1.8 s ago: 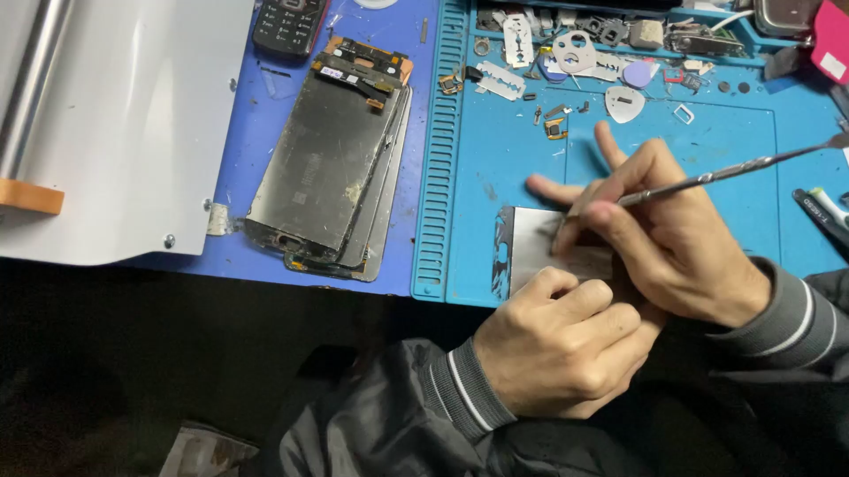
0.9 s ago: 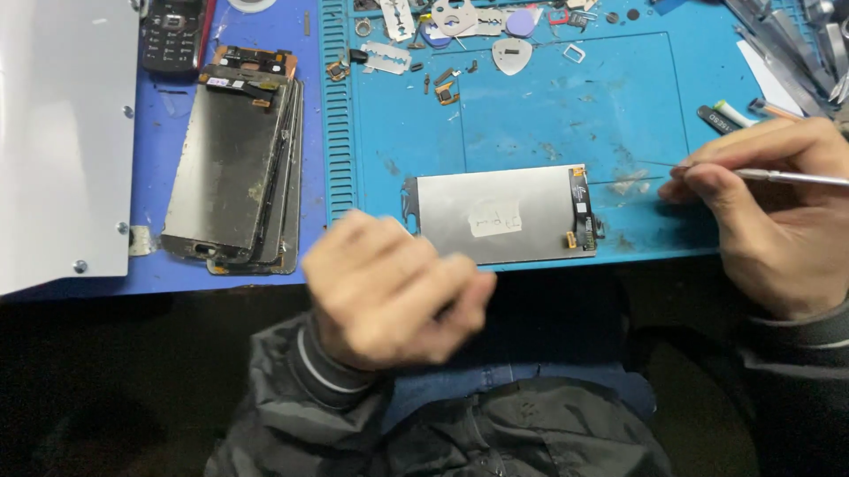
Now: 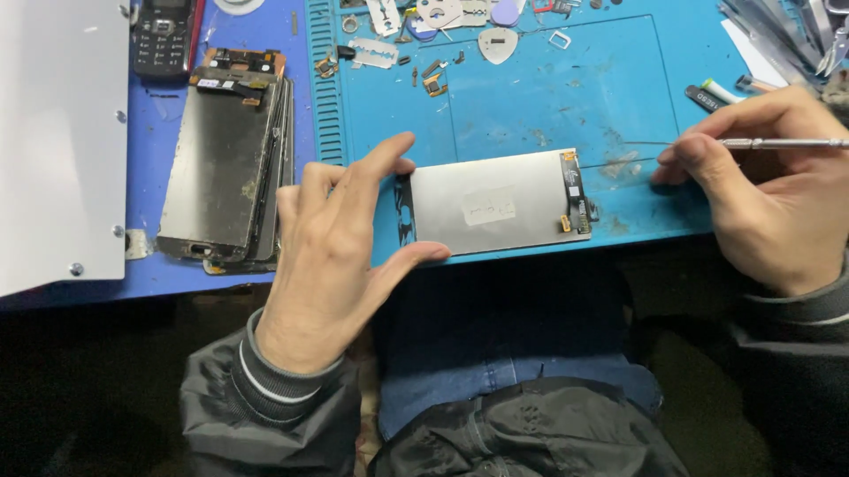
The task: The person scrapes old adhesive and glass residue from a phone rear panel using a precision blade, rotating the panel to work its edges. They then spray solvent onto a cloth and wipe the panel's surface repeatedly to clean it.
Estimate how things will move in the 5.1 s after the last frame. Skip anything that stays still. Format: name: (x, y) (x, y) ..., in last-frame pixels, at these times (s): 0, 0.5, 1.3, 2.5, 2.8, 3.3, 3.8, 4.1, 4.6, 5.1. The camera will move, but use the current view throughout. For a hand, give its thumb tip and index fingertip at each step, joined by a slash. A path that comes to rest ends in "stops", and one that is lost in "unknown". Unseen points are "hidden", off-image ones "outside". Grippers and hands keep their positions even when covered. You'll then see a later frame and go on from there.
cracked black phone panel with silver back: (494, 205) (505, 202) (500, 223) (532, 243) (519, 235) (519, 190) (515, 198) (522, 194) (507, 169) (498, 153)
thin metal scraper blade tool: (776, 143) (797, 147) outside (840, 200) (828, 207) (783, 142) (820, 179) (786, 158) (725, 170) (716, 160)
left hand: (447, 256)/(409, 139) (454, 254)/(432, 148) (463, 231)/(446, 195) (494, 309)/(548, 152) (521, 305)/(544, 138) (523, 235)/(512, 130) (547, 252)/(517, 136) (545, 250)/(519, 132) (535, 225)/(513, 128) (534, 198)/(505, 113)
right hand: (678, 138)/(711, 122) (672, 146)/(699, 140) (704, 173)/(708, 160) (791, 150)/(724, 156) (781, 155)/(713, 154) (823, 169)/(748, 146) (803, 152)/(766, 105) (721, 138)/(692, 88) (659, 161)/(634, 181) (710, 153)/(680, 150)

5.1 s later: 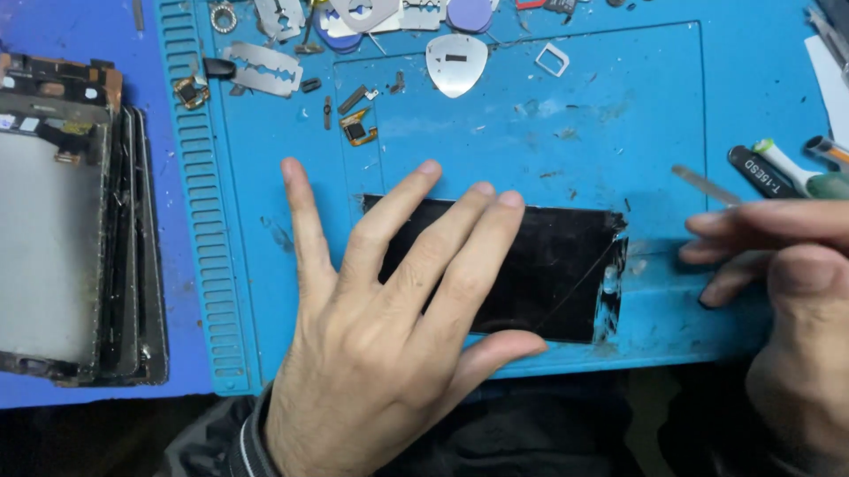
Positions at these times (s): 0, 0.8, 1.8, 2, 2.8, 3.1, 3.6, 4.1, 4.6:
cracked black phone panel with silver back: (501, 272) (505, 271) (494, 263) (493, 263) (501, 272) (504, 280) (497, 294) (466, 289) (450, 283)
thin metal scraper blade tool: (823, 242) (782, 185) (769, 219) (767, 209) (775, 241) (798, 229) (787, 233) (764, 232) (818, 172)
left hand: (554, 345)/(514, 203) (551, 345)/(533, 224) (541, 341)/(535, 236) (542, 336)/(535, 236) (559, 342)/(534, 223) (567, 351)/(538, 222) (560, 375)/(528, 236) (426, 341)/(357, 184) (413, 341)/(361, 193)
right hand: (823, 244)/(762, 200) (799, 172)/(740, 170) (785, 204)/(724, 200) (777, 197)/(724, 192) (800, 216)/(733, 213) (800, 217)/(797, 155) (792, 227)/(728, 219) (776, 209)/(722, 224) (794, 89)/(787, 125)

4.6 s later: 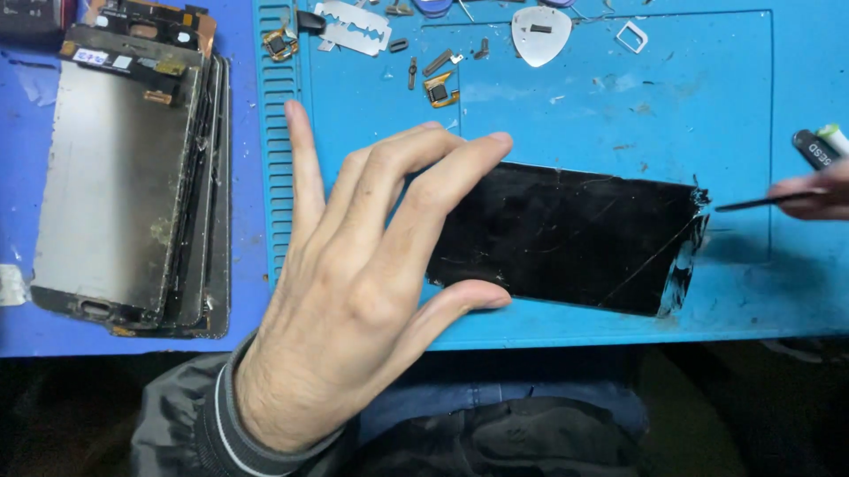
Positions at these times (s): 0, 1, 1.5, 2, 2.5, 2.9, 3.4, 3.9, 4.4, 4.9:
cracked black phone panel with silver back: (564, 238) (548, 203) (557, 212) (552, 212) (550, 214) (547, 215) (544, 218) (532, 223) (545, 225) (556, 184)
thin metal scraper blade tool: (836, 191) (728, 98) (749, 84) (729, 91) (742, 92) (705, 90) (699, 85) (699, 92) (707, 111) (742, 62)
left hand: (504, 301)/(496, 142) (500, 260)/(501, 170) (505, 269)/(502, 173) (504, 293)/(499, 173) (500, 290)/(500, 177) (495, 291)/(499, 182) (494, 288)/(497, 186) (513, 294)/(451, 106) (501, 298)/(458, 115) (497, 222)/(506, 157)
right hand: (817, 111)/(807, 145) (740, 62)/(666, 132) (727, 71)/(694, 92) (705, 55)/(672, 126) (731, 17)/(667, 131) (711, 48)/(646, 128) (704, 44)/(648, 92) (699, 100)/(669, 67) (697, 125)/(658, 93) (714, 107)/(698, 79)

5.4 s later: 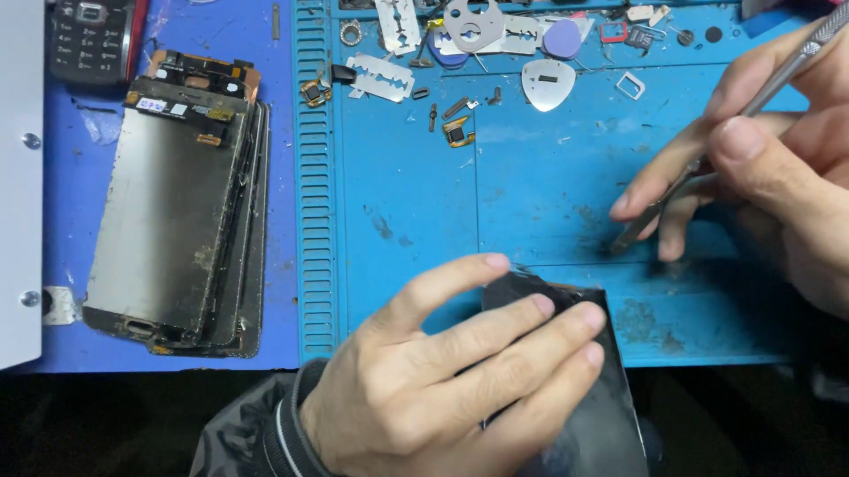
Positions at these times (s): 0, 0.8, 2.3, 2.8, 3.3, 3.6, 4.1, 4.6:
cracked black phone panel with silver back: (566, 394) (552, 379) (547, 376) (545, 379) (547, 389) stops
thin metal scraper blade tool: (772, 86) (790, 322) (760, 332) (753, 327) (716, 267) (668, 253) (705, 244) (717, 250)
left hand: (573, 359)/(597, 355) (561, 332)/(568, 343) (553, 346)/(561, 359) (556, 338)/(558, 356) (558, 342)/(563, 365) (554, 346)/(561, 366) (556, 348)/(561, 371) (559, 341)/(562, 362)
right hand: (738, 129)/(727, 91) (780, 314)/(729, 296) (754, 350)/(762, 327) (740, 360)/(758, 322) (651, 280)/(625, 262) (615, 272)/(625, 278) (656, 260)/(660, 259) (834, 260)/(824, 255)

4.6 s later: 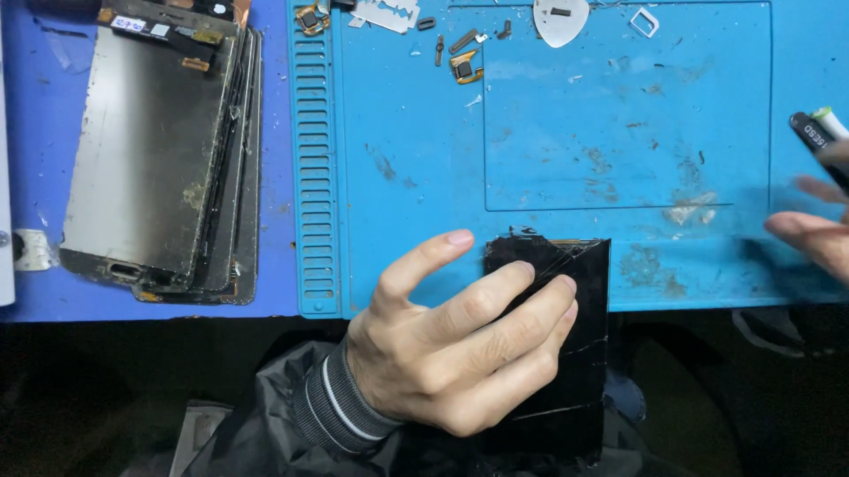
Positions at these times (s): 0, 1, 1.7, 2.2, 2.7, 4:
cracked black phone panel with silver back: (544, 347) (581, 321) (605, 323) (613, 308) (618, 296) (610, 300)
thin metal scraper blade tool: (718, 202) (741, 215) (788, 152) (817, 112) (772, 145) (708, 78)
left hand: (559, 297)/(561, 318) (557, 305)/(585, 293) (576, 300)/(600, 297) (583, 290)/(606, 284) (577, 286)/(606, 279) (573, 287)/(601, 287)
right hand: (820, 222)/(810, 218) (668, 226)/(671, 233) unknown

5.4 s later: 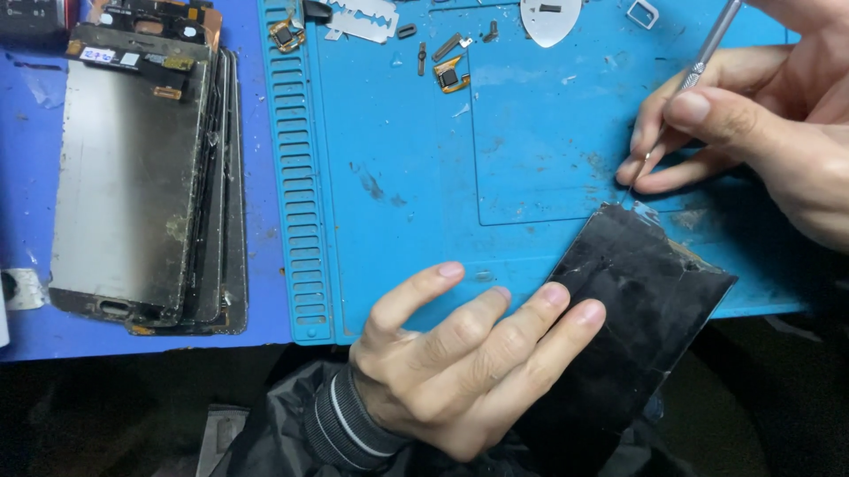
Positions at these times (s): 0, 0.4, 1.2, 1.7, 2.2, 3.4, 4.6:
cracked black phone panel with silver back: (613, 331) (603, 334) (600, 329) (606, 329) (613, 339) (601, 314) (532, 309)
thin metal scraper blade tool: (698, 68) (710, 60) (716, 66) (711, 63) (698, 64) (703, 49) outside
left hand: (569, 315)/(594, 309) (565, 311)/(589, 305) (569, 310)/(590, 306) (571, 308)/(597, 306) (571, 310)/(609, 312) (525, 332)/(536, 328) (591, 379)/(558, 228)
right hand: (686, 100)/outside (695, 85)/(675, 60) (689, 95)/(684, 33) (691, 86)/(679, 7) (676, 103)/(660, 20) (672, 110)/(654, 53) (846, 69)/outside

